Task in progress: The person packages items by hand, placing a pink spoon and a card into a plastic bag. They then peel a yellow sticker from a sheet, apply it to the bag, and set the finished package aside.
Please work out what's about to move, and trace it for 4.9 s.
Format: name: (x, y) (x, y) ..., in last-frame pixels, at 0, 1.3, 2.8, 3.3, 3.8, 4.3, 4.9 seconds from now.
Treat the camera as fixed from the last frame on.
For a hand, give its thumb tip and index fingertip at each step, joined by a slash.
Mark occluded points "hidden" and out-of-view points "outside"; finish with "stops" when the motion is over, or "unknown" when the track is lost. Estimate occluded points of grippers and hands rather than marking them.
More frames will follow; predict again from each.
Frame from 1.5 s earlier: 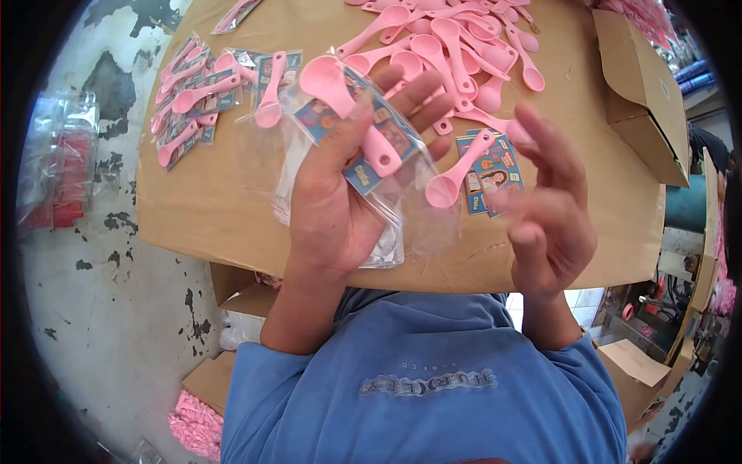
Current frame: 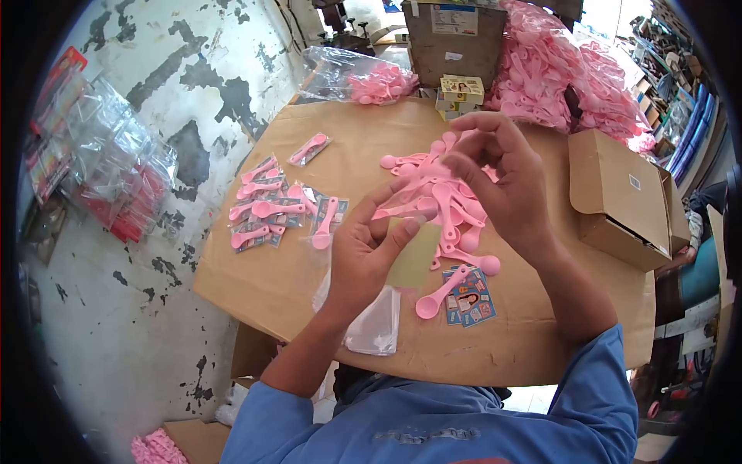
clear packet with pink spoon and card: (413, 249) (412, 217) (394, 187) hidden hidden hidden hidden
clear plastic bag: hidden hidden hidden (342, 271) (304, 230) (392, 242) (373, 251)
left hand: (416, 224)/(403, 180) (412, 196)/(411, 176) (375, 211)/(370, 176) (314, 251)/(294, 229) (294, 237)/(288, 234) (402, 262)/(386, 216) (362, 241)/(372, 239)
right hand: (454, 160)/(459, 129) (491, 140)/(483, 136) (428, 205)/(423, 167) (453, 278)/(448, 266) (431, 281)/(426, 260) (411, 221)/(411, 226) (450, 263)/(464, 255)

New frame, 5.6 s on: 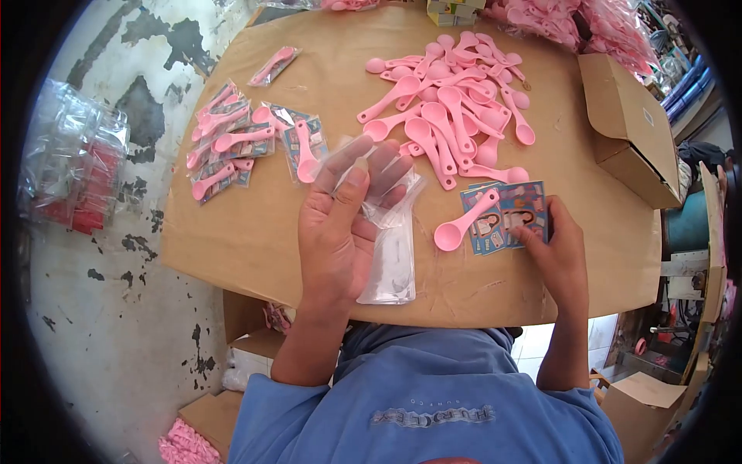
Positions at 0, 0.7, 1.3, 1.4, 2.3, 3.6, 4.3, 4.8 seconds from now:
clear plastic bag: (362, 176) (388, 199) (441, 201) (441, 201) (411, 224) (297, 193) (408, 206) (398, 198)
blue picture card with yellow back: (523, 213) (466, 217) (444, 204) (443, 204) (396, 213) (286, 190) (404, 199) (389, 186)
pink plastic spoon: (496, 174) (496, 174) (496, 174) (496, 174) (496, 174) (465, 212) (394, 189) (379, 179)
left hand: (356, 166)/(367, 137) (395, 192)/(404, 150) (447, 213)/(454, 183) (455, 219)/(464, 194) (409, 193)/(414, 146) (247, 174)/(264, 139) (388, 176)/(419, 149) (381, 148)/(416, 124)
right hand: (519, 223)/(533, 211) (483, 234)/(472, 226) (482, 229)/(480, 213) (480, 221)/(478, 205) (454, 232)/(483, 221) (504, 212)/(508, 198) (457, 230)/(466, 200) (506, 246)/(502, 218)

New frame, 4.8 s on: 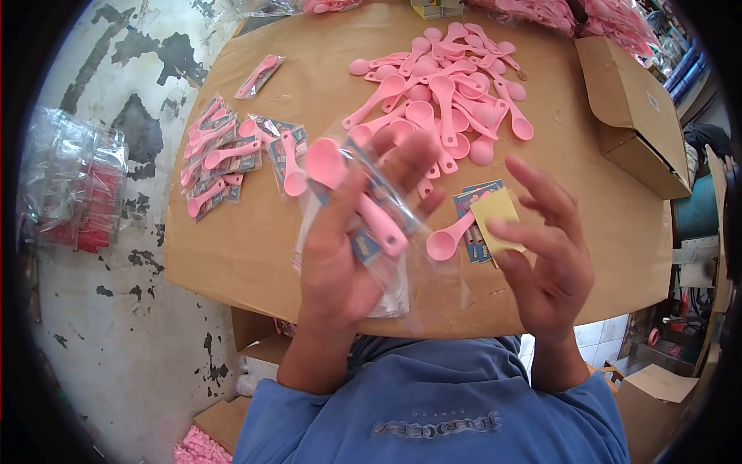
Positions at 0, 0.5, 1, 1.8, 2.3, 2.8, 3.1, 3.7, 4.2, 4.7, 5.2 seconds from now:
clear plastic bag: (373, 215) (476, 276) (445, 218) (463, 261) (442, 244) (453, 234) (457, 252) (486, 236) (223, 139) (236, 124) (236, 124)
blue picture card with yellow back: (362, 203) (451, 246) (444, 229) (461, 272) (441, 253) (453, 238) (457, 254) (487, 240) (223, 142) (237, 127) (237, 127)
pink plastic spoon: (354, 195) (454, 236) (445, 193) (446, 213) (447, 225) (446, 207) (459, 212) (480, 219) (223, 137) (233, 123) (233, 123)
clear plastic bag: hidden hidden hidden hidden hidden hidden hidden hidden (328, 231) (331, 227) (285, 223)
blue picture card with yellow back: (499, 220) (499, 220) (499, 220) (499, 220) (499, 220) (499, 220) (499, 220) (499, 220) (499, 220) (490, 222) (538, 210)
left hand: (348, 164)/(390, 132) (400, 189)/(442, 164) (452, 212)/(445, 155) (483, 284)/(481, 197) (458, 246)/(459, 199) (444, 221)/(451, 194) (434, 231)/(443, 219) (461, 257)/(462, 200) (220, 166)/(196, 146) (320, 222)/(306, 225) (280, 224)/(286, 216)
right hand: (495, 263)/(487, 234) (477, 256)/(463, 236) (481, 219)/(500, 165) (523, 208)/(535, 193) (661, 180)/(664, 184) (496, 214)/(486, 196) (506, 224)/(496, 224) (496, 241)/(509, 204) (485, 220)/(488, 203) (499, 244)/(517, 207) (543, 218)/(552, 209)

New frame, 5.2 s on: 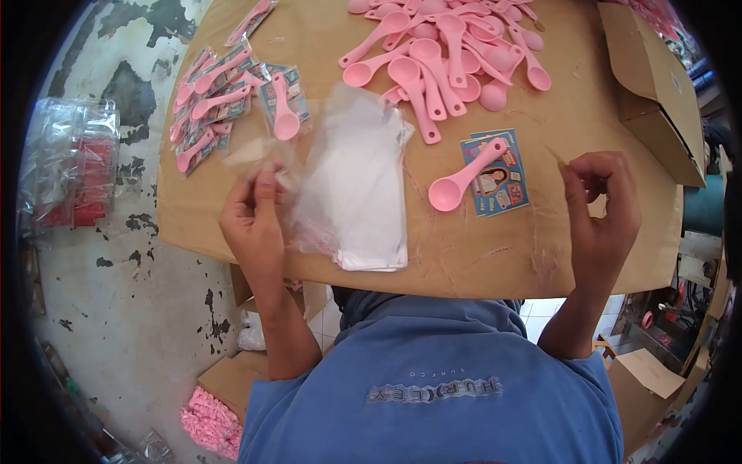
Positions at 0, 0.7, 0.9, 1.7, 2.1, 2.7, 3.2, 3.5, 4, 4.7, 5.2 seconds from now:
clear plastic bag: (269, 168) (287, 200) (290, 201) (298, 149) (382, 118) (405, 160) (439, 191) (433, 194) (415, 183) (366, 181) (320, 176)
blue picture card with yellow back: (561, 165) (533, 206) (526, 211) (551, 180) (547, 151) (475, 178) (451, 230) (427, 234) (363, 187) (310, 190) (274, 185)
pink plastic spoon: (531, 63) (531, 63) (531, 63) (531, 63) (531, 63) (531, 63) (531, 63) (531, 63) (531, 63) (534, 60) (572, 84)
left hand: (267, 170)/(274, 162) (288, 172)/(291, 160) (293, 180)/(296, 168) (317, 146)/(324, 124) (411, 129)/(413, 103) (437, 153)/(444, 123) (431, 144)/(423, 76) (426, 142)/(438, 82) (424, 144)/(449, 94) (330, 133)/(376, 105) (292, 136)/(326, 107)
right hand: (560, 176)/(572, 167) (527, 196)/(544, 180) (532, 195)/(549, 185) (559, 178)/(553, 175) (527, 176)/(515, 166) (495, 193)/(490, 175) (477, 201)/(474, 184) (459, 206)/(472, 196) (439, 196)/(466, 159) (528, 32)/(524, 17) (554, 49)/(556, 41)

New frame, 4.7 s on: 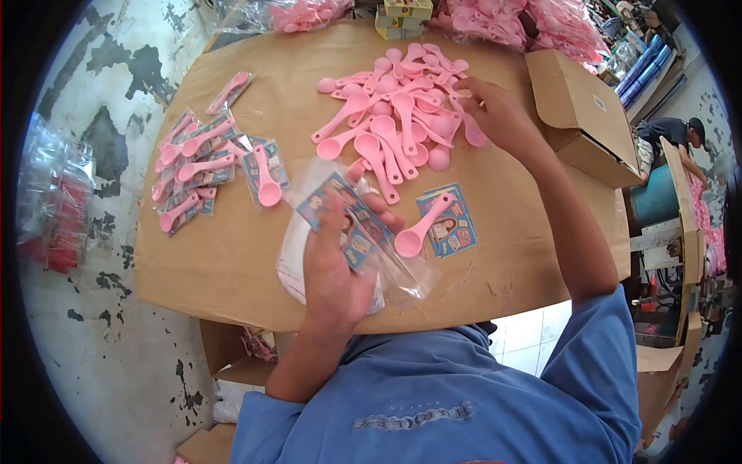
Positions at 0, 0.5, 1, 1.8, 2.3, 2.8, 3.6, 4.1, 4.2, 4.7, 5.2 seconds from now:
clear plastic bag: (357, 227) (322, 226) (295, 211) (373, 221) (395, 244) (424, 243) (441, 257) (449, 266) (443, 260) (453, 257) (436, 252)
blue picture card with yellow back: (344, 220) (310, 222) (279, 208) (368, 215) (385, 227) (424, 247) (440, 267) (449, 277) (442, 270) (452, 269) (436, 258)
pink plastic spoon: (470, 122) (503, 135) (442, 229) (358, 206) (376, 210) (430, 235) hidden hidden hidden hidden (440, 231)
left hand: (324, 196)/(354, 174) (292, 198)/(314, 176) (246, 193)/(266, 161) (345, 194)/(383, 172) (373, 192)/(407, 174) (399, 218)/(409, 180) (439, 238)/(432, 190) (453, 248)/(446, 203) (447, 240)/(438, 197) (456, 247)/(450, 197) (433, 223)/(440, 198)
right hand: (464, 100)/(461, 87) (485, 110)/(487, 103) (503, 219)/(504, 210) (411, 246)/(429, 202) (409, 247)/(390, 233) (429, 238)/(452, 162) (459, 200)/(465, 182) (519, 175)/(528, 164) (539, 173)/(543, 158) (476, 205)/(482, 190) (558, 186)/(559, 176)

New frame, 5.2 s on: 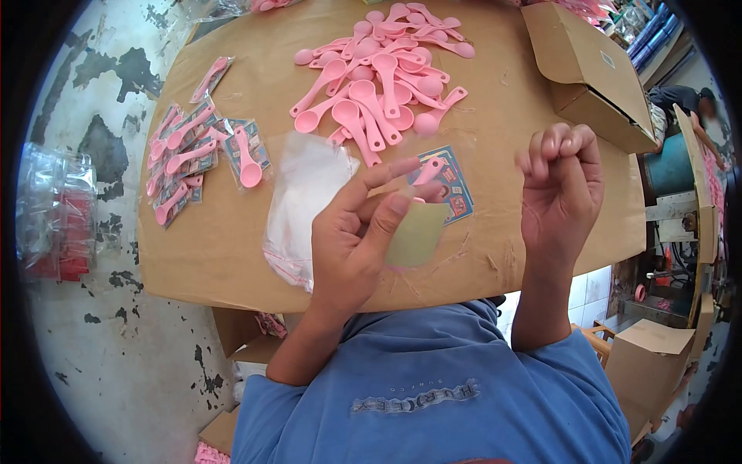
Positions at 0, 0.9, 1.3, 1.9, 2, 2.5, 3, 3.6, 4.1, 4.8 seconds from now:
clear plastic bag: (415, 226) (448, 204) (428, 208) (421, 238) (421, 235) (431, 203) (190, 154) stops
blue picture card with yellow back: (415, 233) (448, 206) (428, 212) (421, 236) (420, 233) (428, 204) (190, 157) (196, 156) stops
pink plastic spoon: (417, 202) hidden hidden (422, 286) (423, 282) (279, 203) (193, 149) stops
clear plastic bag: hidden hidden hidden hidden hidden hidden (286, 221) (296, 220) (285, 206) (251, 182)
blue picture card with yellow back: (448, 186) (448, 186) (448, 186) (448, 186) (448, 186) (448, 186) (448, 186) (448, 186) (437, 191) (429, 173)
left hand: (403, 195)/(415, 164) (387, 195)/(375, 145) (398, 202)/(397, 166) (374, 200)/(380, 190) (374, 200)/(374, 184) (394, 226)/(398, 192) (206, 173)/(191, 153) (289, 208)/(268, 208) (271, 194)/(273, 195) (266, 192)/(269, 174)
right hand: (560, 146)/(559, 134) (473, 172)/(460, 158) (452, 177)/(436, 157) (464, 197)/(451, 200) (451, 200)/(443, 196) (457, 191)/(454, 166) (562, 128)/(554, 114) (460, 190)/(471, 168) (451, 199)/(464, 179) (465, 179)/(459, 172)

